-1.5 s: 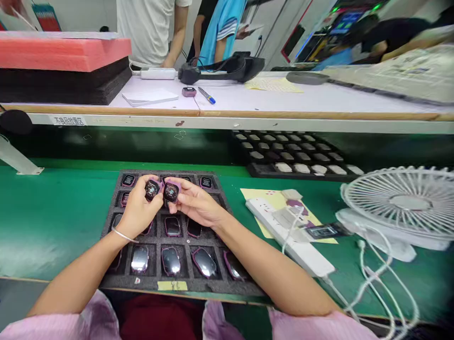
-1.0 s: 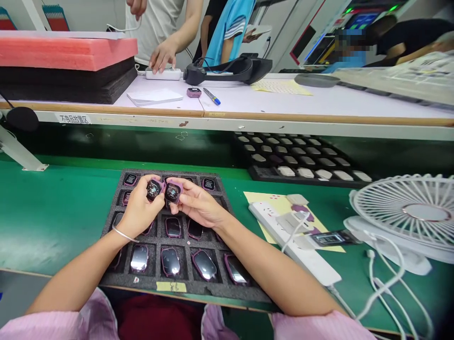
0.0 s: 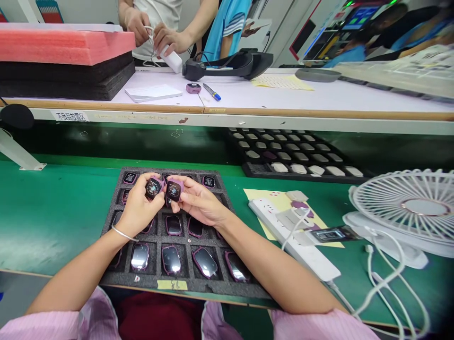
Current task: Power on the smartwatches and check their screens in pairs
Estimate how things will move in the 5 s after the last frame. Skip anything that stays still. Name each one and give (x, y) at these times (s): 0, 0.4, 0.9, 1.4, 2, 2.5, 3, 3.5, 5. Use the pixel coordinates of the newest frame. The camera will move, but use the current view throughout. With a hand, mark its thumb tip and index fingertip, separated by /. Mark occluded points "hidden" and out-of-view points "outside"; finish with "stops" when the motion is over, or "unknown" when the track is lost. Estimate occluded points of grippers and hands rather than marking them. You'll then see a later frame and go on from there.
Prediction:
purple smartwatch: (153, 188) (154, 189) (153, 186) (158, 183) (160, 186) stops
left hand: (161, 193)/(158, 177) (162, 193)/(160, 179) (164, 188)/(157, 175) (159, 180)/(157, 168) (162, 191)/(161, 177) (164, 191)/(161, 178) (162, 192)/(161, 177) (161, 184)/(163, 178) (162, 192)/(163, 180)
right hand: (180, 196)/(169, 179) (180, 196)/(169, 179) (177, 187)/(168, 177) (179, 184)/(174, 174) (175, 189)/(173, 176) (175, 193)/(173, 176) (175, 195)/(172, 176) (178, 182)/(174, 177) (177, 194)/(174, 179)

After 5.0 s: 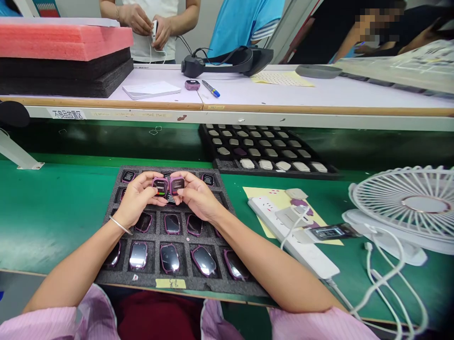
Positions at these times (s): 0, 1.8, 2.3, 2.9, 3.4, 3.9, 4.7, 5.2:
purple smartwatch: (160, 187) hidden (163, 152) (168, 156) (170, 153) stops
purple smartwatch: (177, 185) hidden (197, 156) (200, 161) (197, 157) stops

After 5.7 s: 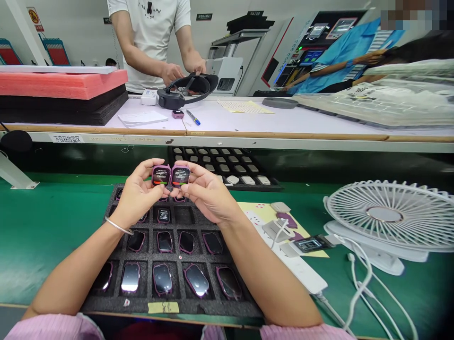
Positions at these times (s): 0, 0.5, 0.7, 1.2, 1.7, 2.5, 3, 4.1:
right hand: (179, 189)/(175, 165) (178, 186)/(174, 165) (180, 189)/(177, 163) (178, 179)/(177, 167) (179, 187)/(177, 167) (181, 186)/(178, 163) (180, 188)/(175, 163) (178, 183)/(174, 167)

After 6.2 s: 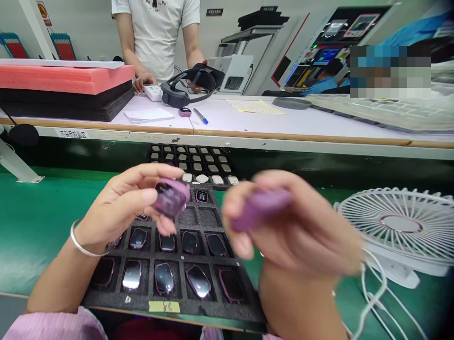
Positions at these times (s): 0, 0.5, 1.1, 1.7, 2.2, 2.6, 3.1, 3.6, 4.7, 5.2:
purple smartwatch: (171, 197) (164, 178) (190, 211) (186, 216) (186, 216) hidden hidden hidden hidden hidden
purple smartwatch: (261, 208) (190, 180) (216, 208) (212, 212) (209, 216) stops
purple smartwatch: hidden hidden (113, 237) (113, 237) (108, 233) (131, 207) (144, 201) stops
purple smartwatch: (138, 238) (138, 238) (138, 238) (138, 238) (135, 238) (153, 214) (157, 206) stops
left hand: (164, 189)/(176, 173) (173, 183)/(169, 167) (193, 221)/(191, 207) (123, 222)/(114, 223) (119, 233)/(116, 224) (148, 208)/(147, 197) (153, 205)/(152, 195) (153, 206)/(151, 192) (153, 207)/(153, 195) (154, 208)/(154, 195)
right hand: (261, 178)/(219, 178) (184, 178)/(184, 171) (209, 217)/(208, 199) (189, 230)/(182, 219) (133, 247)/(140, 235) (147, 217)/(148, 209) (160, 210)/(156, 198) (165, 209)/(158, 196) stops

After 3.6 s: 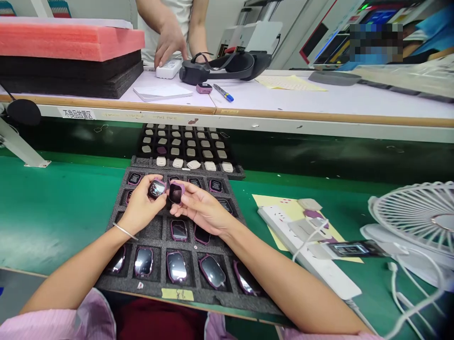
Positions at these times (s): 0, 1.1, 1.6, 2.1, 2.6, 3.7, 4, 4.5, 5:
purple smartwatch: (157, 189) (158, 190) (159, 191) (159, 192) (160, 192) (164, 188) (164, 189) (167, 191) (167, 191)
purple smartwatch: (176, 193) (177, 194) (177, 195) (177, 196) (178, 195) (182, 189) stops
right hand: (181, 198)/(172, 183) (182, 200)/(172, 184) (182, 201)/(172, 185) (182, 201)/(173, 186) (182, 201)/(173, 186) (186, 189)/(176, 179) (183, 194)/(181, 179) stops

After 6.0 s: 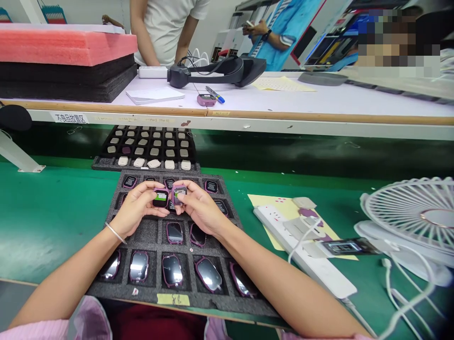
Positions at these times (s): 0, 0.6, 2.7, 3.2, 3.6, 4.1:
purple smartwatch: (161, 198) (160, 198) hidden hidden (168, 169) (166, 162)
purple smartwatch: (179, 195) (178, 195) hidden hidden (212, 166) (189, 164)

